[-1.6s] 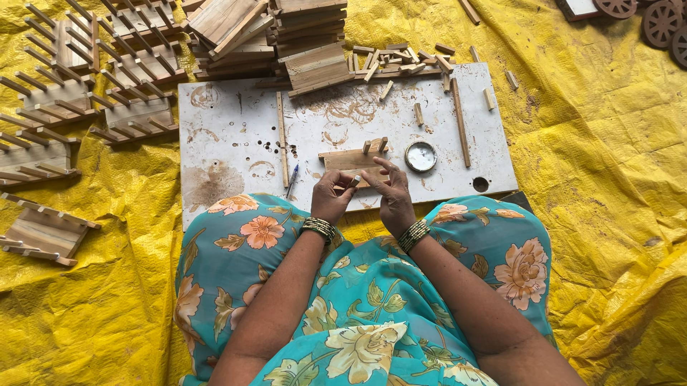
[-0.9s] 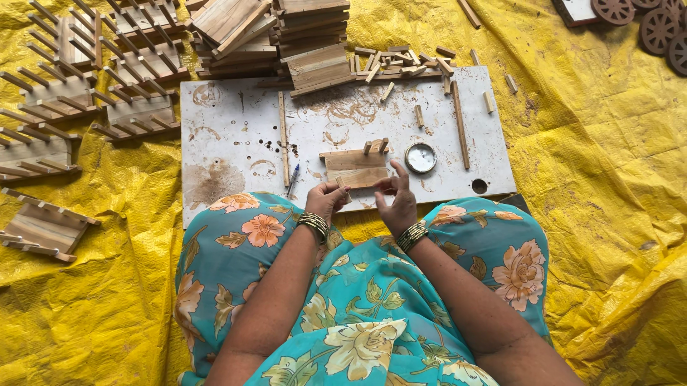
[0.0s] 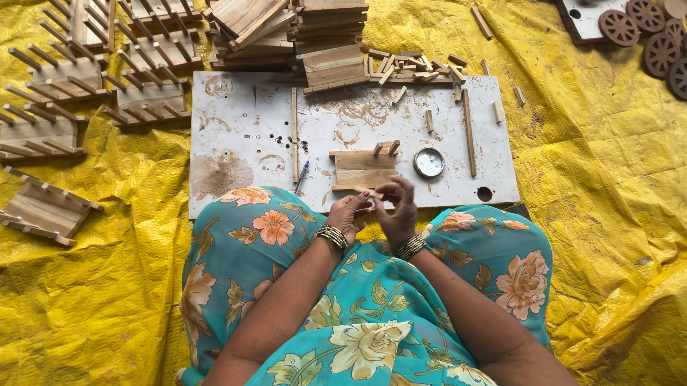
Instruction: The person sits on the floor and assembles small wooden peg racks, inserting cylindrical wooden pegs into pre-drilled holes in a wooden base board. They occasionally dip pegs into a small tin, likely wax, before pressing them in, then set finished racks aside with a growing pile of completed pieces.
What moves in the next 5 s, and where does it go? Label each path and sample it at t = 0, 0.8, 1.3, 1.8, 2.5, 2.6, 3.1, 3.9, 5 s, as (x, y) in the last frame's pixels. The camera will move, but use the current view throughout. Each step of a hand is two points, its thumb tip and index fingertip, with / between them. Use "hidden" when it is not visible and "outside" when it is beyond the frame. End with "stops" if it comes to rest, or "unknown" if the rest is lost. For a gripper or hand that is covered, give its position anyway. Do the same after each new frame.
small wooden peg: (374, 194) (365, 148) stops
left hand: (367, 191)/(365, 196) (390, 215)/(386, 210) (399, 224)/(394, 209) (395, 224)/(389, 212) stops
right hand: (374, 198)/(391, 173) (388, 150)/(379, 126) (386, 150)/(380, 134) stops

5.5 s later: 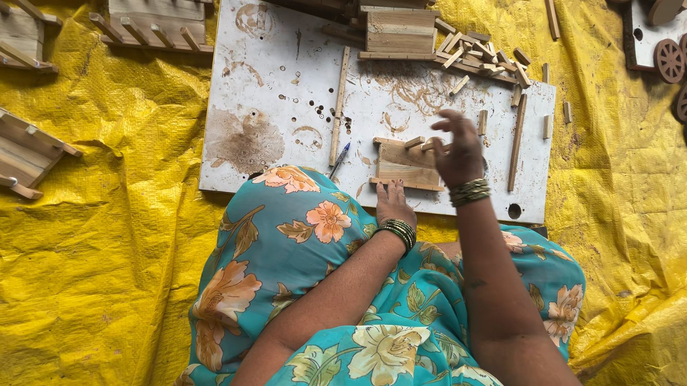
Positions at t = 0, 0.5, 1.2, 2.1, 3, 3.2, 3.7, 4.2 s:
small wooden peg: (483, 122) (483, 122) (483, 122) (472, 122) (476, 169) (414, 205) (382, 186) (390, 190)
left hand: (405, 219)/(400, 201) (383, 212)/(383, 195) (353, 181)/(354, 169) (347, 178)/(353, 167) (377, 192)/(383, 169) (393, 217)/(405, 195) (379, 189)/(374, 183) (383, 194)/(381, 189)
right hand: (434, 137)/(440, 113) (562, 158)/(607, 149) (512, 176)/(537, 163) (454, 128)/(485, 106) (455, 167)/(480, 141) (400, 205)/(417, 177) (470, 173)/(467, 146) (459, 182)/(453, 156)

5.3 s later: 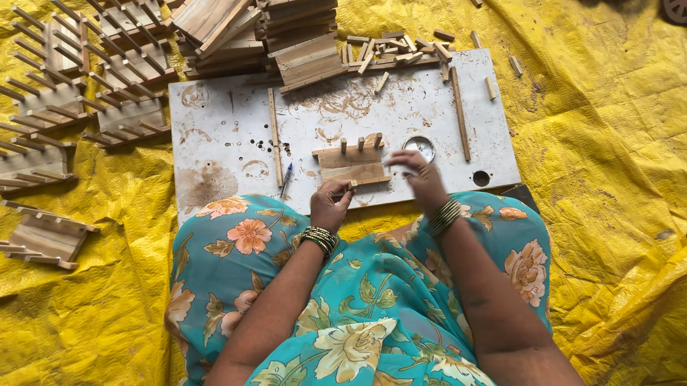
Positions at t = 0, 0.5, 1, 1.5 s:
right hand: (403, 176)/(385, 163) (387, 195)/(356, 183) (385, 194)/(355, 177) (387, 194)/(356, 177)

